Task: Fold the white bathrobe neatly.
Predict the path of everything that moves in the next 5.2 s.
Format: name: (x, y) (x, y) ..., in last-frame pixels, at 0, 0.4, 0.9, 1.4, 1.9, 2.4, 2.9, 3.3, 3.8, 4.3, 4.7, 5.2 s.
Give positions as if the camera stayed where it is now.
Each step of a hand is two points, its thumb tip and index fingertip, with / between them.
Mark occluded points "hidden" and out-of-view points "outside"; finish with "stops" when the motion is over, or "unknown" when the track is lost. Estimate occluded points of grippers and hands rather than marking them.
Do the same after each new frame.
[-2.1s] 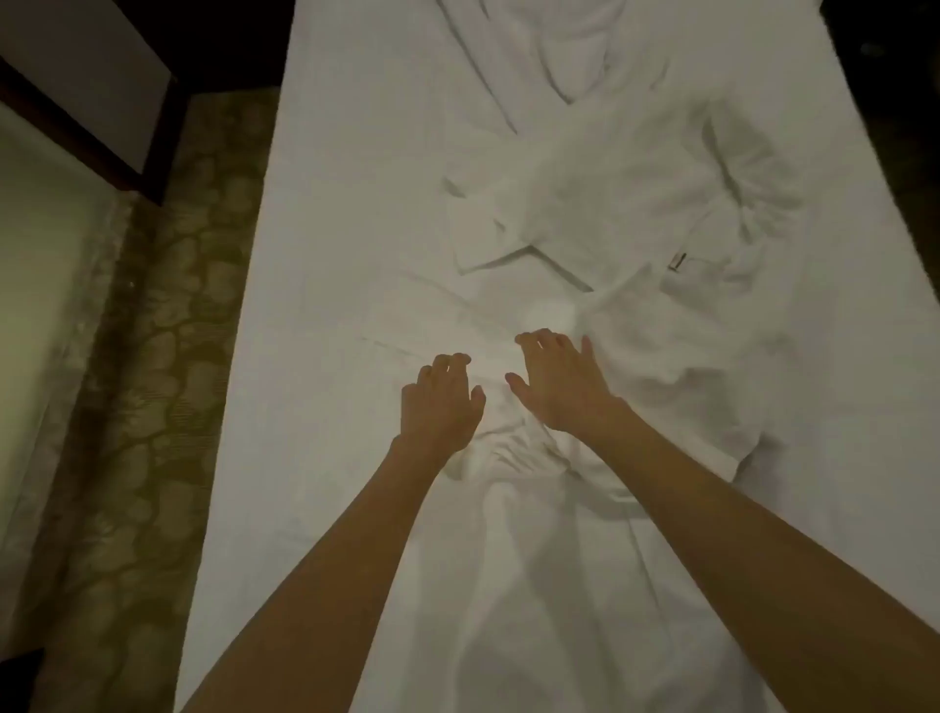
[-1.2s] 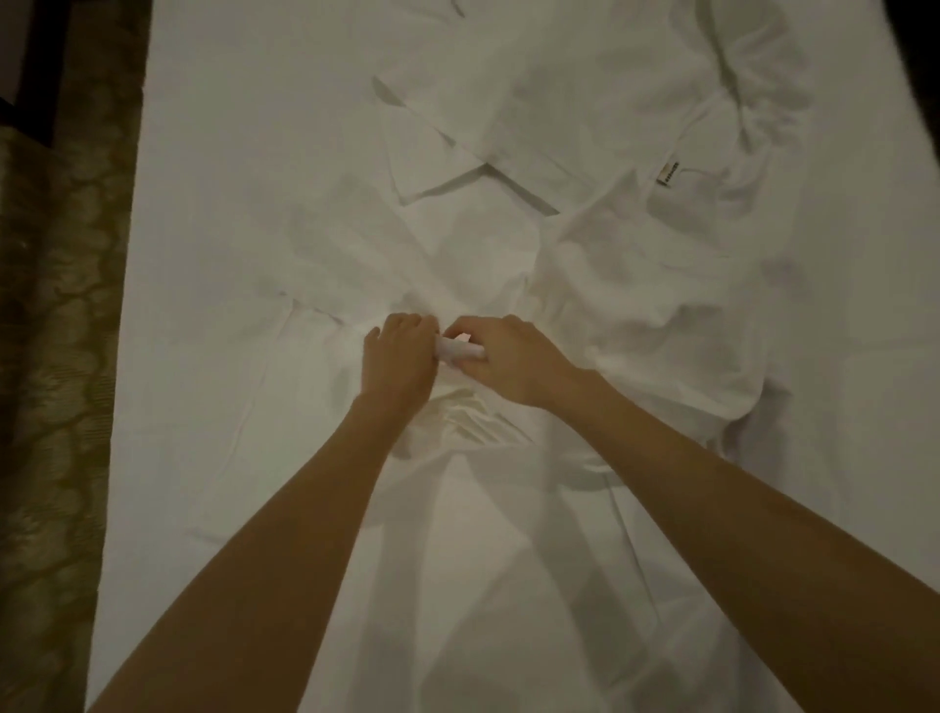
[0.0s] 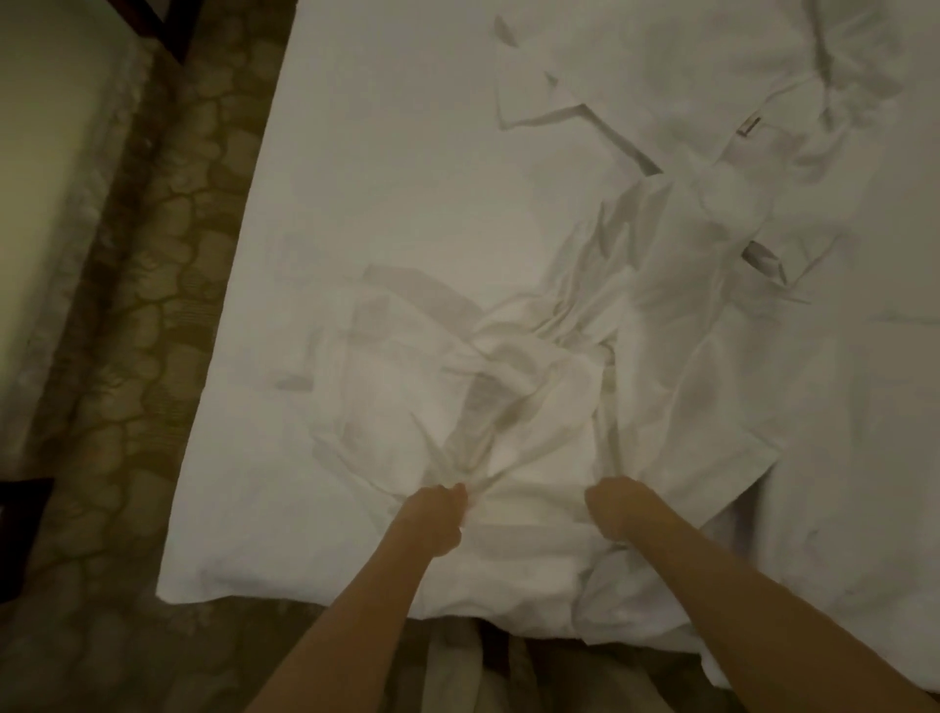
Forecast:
white cloth with small tag: (566, 404) (543, 406) (527, 413) (496, 412) (476, 366) (493, 366) (489, 339) (495, 345) (487, 331) (482, 335) (502, 337) (480, 361)
left hand: (454, 523)/(459, 496) (424, 372)/(428, 370) (375, 362)/(371, 364) (345, 467)/(341, 456) (302, 255)/(299, 259) (295, 250)/(277, 251) (288, 232)/(287, 240) (296, 236)/(296, 245) (286, 239)/(288, 242) (309, 308)/(303, 311) (323, 417)/(314, 417) (325, 458)/(315, 439)
right hand: (598, 507)/(593, 499) (495, 364)/(503, 380) (429, 365)/(432, 360) (372, 342)/(383, 337) (401, 183)/(402, 181) (465, 261)/(471, 242) (491, 207)/(498, 203) (492, 197)/(505, 187) (483, 183)/(466, 183) (437, 271)/(436, 246) (415, 373)/(415, 328) (427, 564)/(413, 534)

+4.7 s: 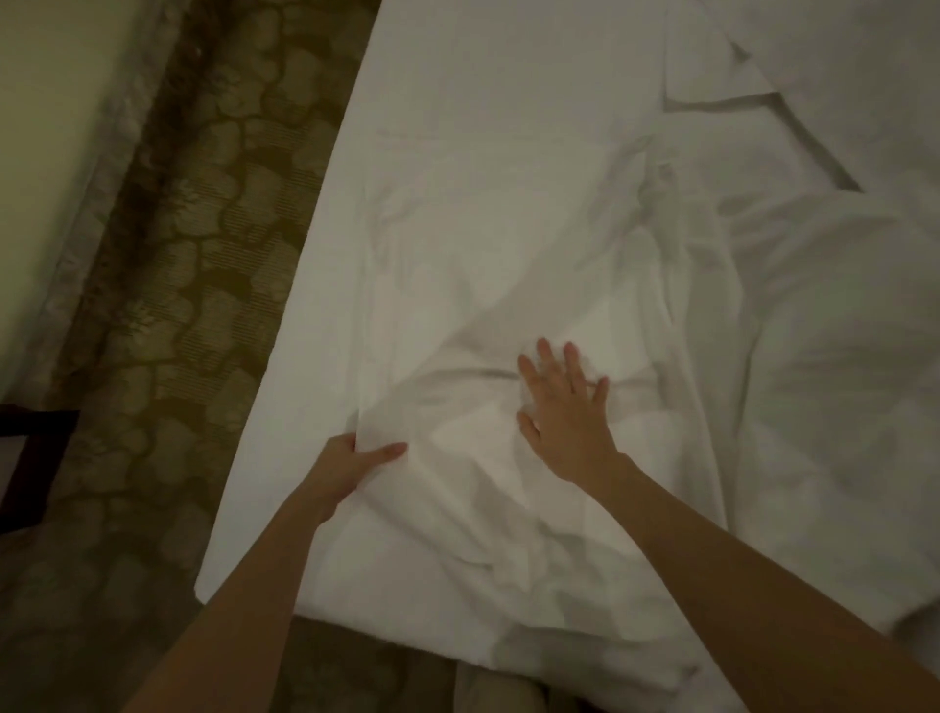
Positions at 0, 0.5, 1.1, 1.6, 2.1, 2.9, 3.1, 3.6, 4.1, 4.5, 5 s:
white cloth with small tag: (639, 390) (617, 424) (586, 418) (620, 421) (644, 441) (791, 474) (748, 447) (787, 454) (687, 430) (682, 425) (700, 419)
left hand: (407, 447)/(390, 437) (410, 503)/(395, 471) (301, 496)/(274, 503) (366, 510)/(338, 458) (822, 572)/(800, 516) outside outside outside (843, 336)/(793, 324) (831, 321)/(839, 277) (838, 312)/(844, 288)
right hand: (519, 409)/(524, 353) (510, 636)/(497, 598) (392, 599)/(382, 590) (484, 540)/(468, 524) (894, 470)/(892, 451) outside outside outside (901, 383)/(921, 379) (861, 333)/(854, 342) (902, 381)/(892, 376)

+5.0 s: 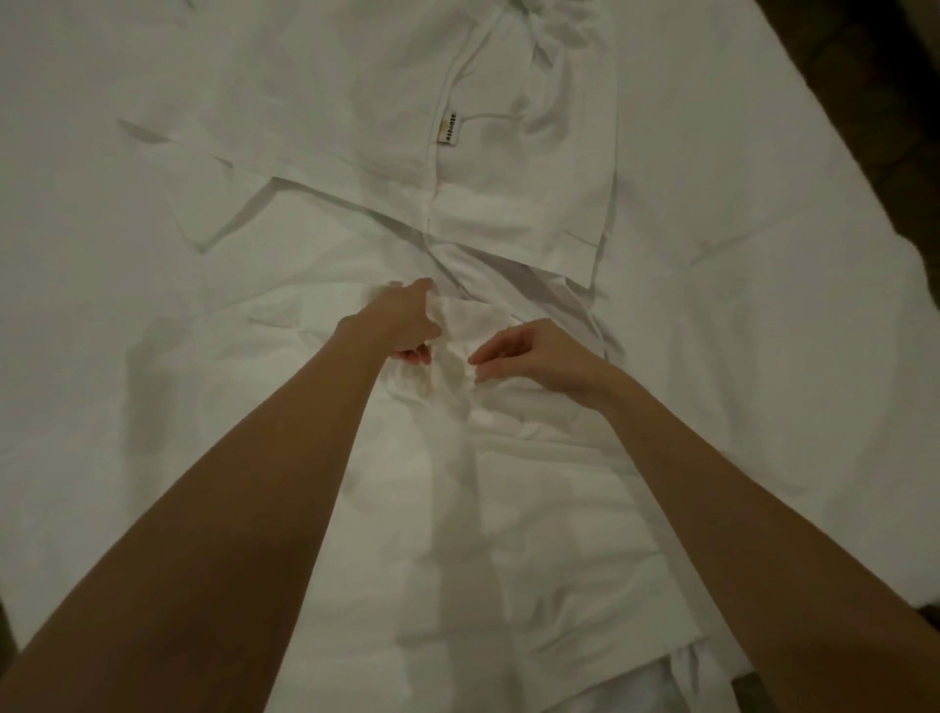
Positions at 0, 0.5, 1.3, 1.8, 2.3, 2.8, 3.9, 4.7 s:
white cloth with small tag: (404, 485) (419, 459) (517, 419) (458, 473) (437, 522) (351, 642) outside (188, 695)
left hand: (433, 323)/(438, 289) (498, 183)/(486, 216) (606, 227)/(599, 172) (698, 424)/(665, 368) (764, 554)/(719, 477) (683, 524)/(690, 517) outside outside
right hand: (475, 374)/(473, 370) (505, 289)/(522, 290) (642, 235)/(650, 245) (707, 416)/(710, 432) (782, 493)/(791, 513) (675, 524)/(649, 513) outside outside

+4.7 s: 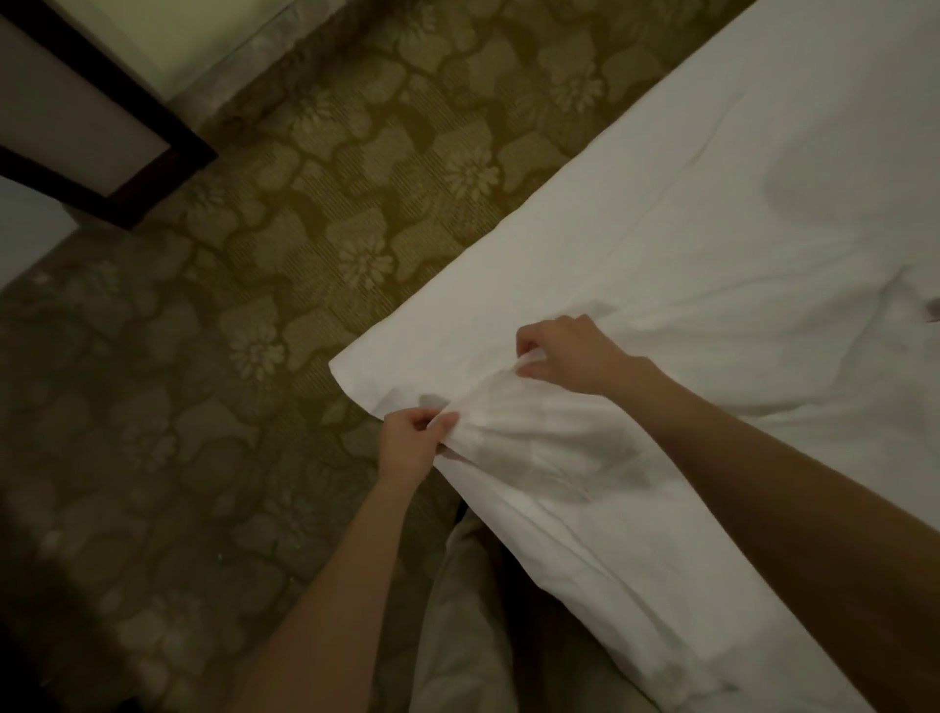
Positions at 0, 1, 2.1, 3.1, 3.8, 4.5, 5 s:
white cloth with small tag: (690, 382) (715, 412) (783, 334) (728, 340) (707, 370) (708, 394) (720, 390)
left hand: (453, 414)/(454, 415) (592, 319)/(579, 297) (768, 173)/(772, 173) (660, 221)/(646, 226) (603, 312)/(569, 309) (540, 416)/(509, 378) (735, 440)/(717, 443)
right hand: (514, 360)/(523, 354) (686, 272)/(690, 250) (836, 183)/(863, 203) (879, 280)/(923, 266) (824, 468)/(801, 496) (756, 578)/(754, 585) (795, 346)/(794, 347)

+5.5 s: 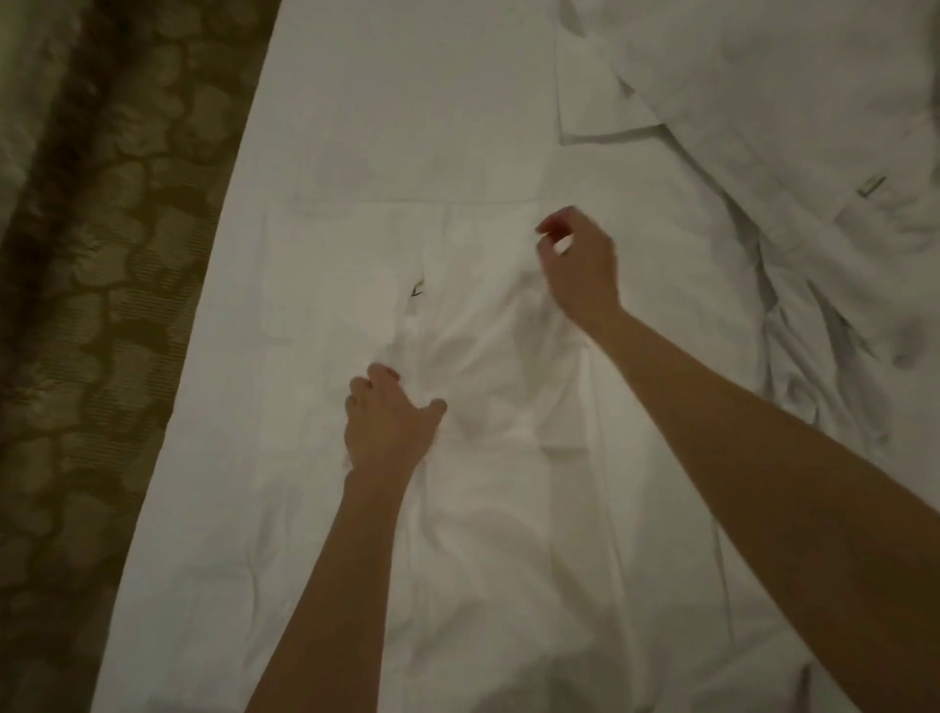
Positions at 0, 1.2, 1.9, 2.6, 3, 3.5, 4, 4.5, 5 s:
white cloth with small tag: (426, 470) (456, 435) (444, 436) (452, 426) (427, 433) (438, 444) (439, 457) (434, 460) (431, 386)
left hand: (438, 399)/(394, 379) (575, 211)/(550, 194) (608, 196)/(606, 194) (606, 194)/(595, 165) (542, 489)/(535, 435) (461, 621)/(435, 552) (287, 670)/(248, 666) (251, 648)/(233, 597) (241, 389)/(245, 384)
right hand: (546, 241)/(538, 233) (588, 192)/(577, 190) (587, 386)/(581, 408) (582, 434)/(580, 449) (589, 557)/(591, 574) (601, 683)/(601, 671) (606, 700)/(614, 700) (612, 664)/(609, 676) (624, 375)/(628, 399)

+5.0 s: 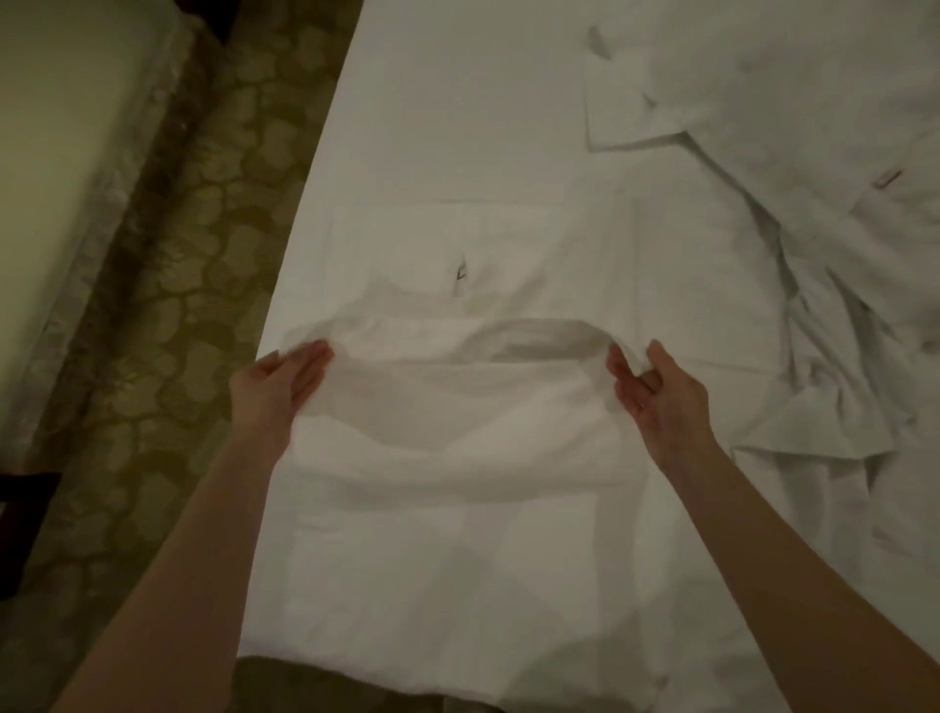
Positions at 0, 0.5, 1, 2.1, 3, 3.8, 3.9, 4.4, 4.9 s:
white cloth with small tag: (470, 353) (480, 297) (476, 290) (483, 360) (492, 352) (496, 361) (505, 366) stops
left hand: (312, 351)/(315, 348) (366, 226)/(345, 233) (350, 249)/(343, 265) (345, 448)/(316, 430) (425, 291)/(406, 257) (432, 404)/(408, 371) (475, 391)/(447, 357) (823, 379)/(799, 338) (853, 323)/(829, 293)
right hand: (644, 344)/(646, 363) (631, 198)/(629, 202) (612, 210)/(613, 218) (650, 435)/(667, 435) (600, 296)/(613, 263) (642, 438)/(642, 405) (665, 442)/(668, 395) (879, 361)/(883, 317) (927, 299)/(929, 263)

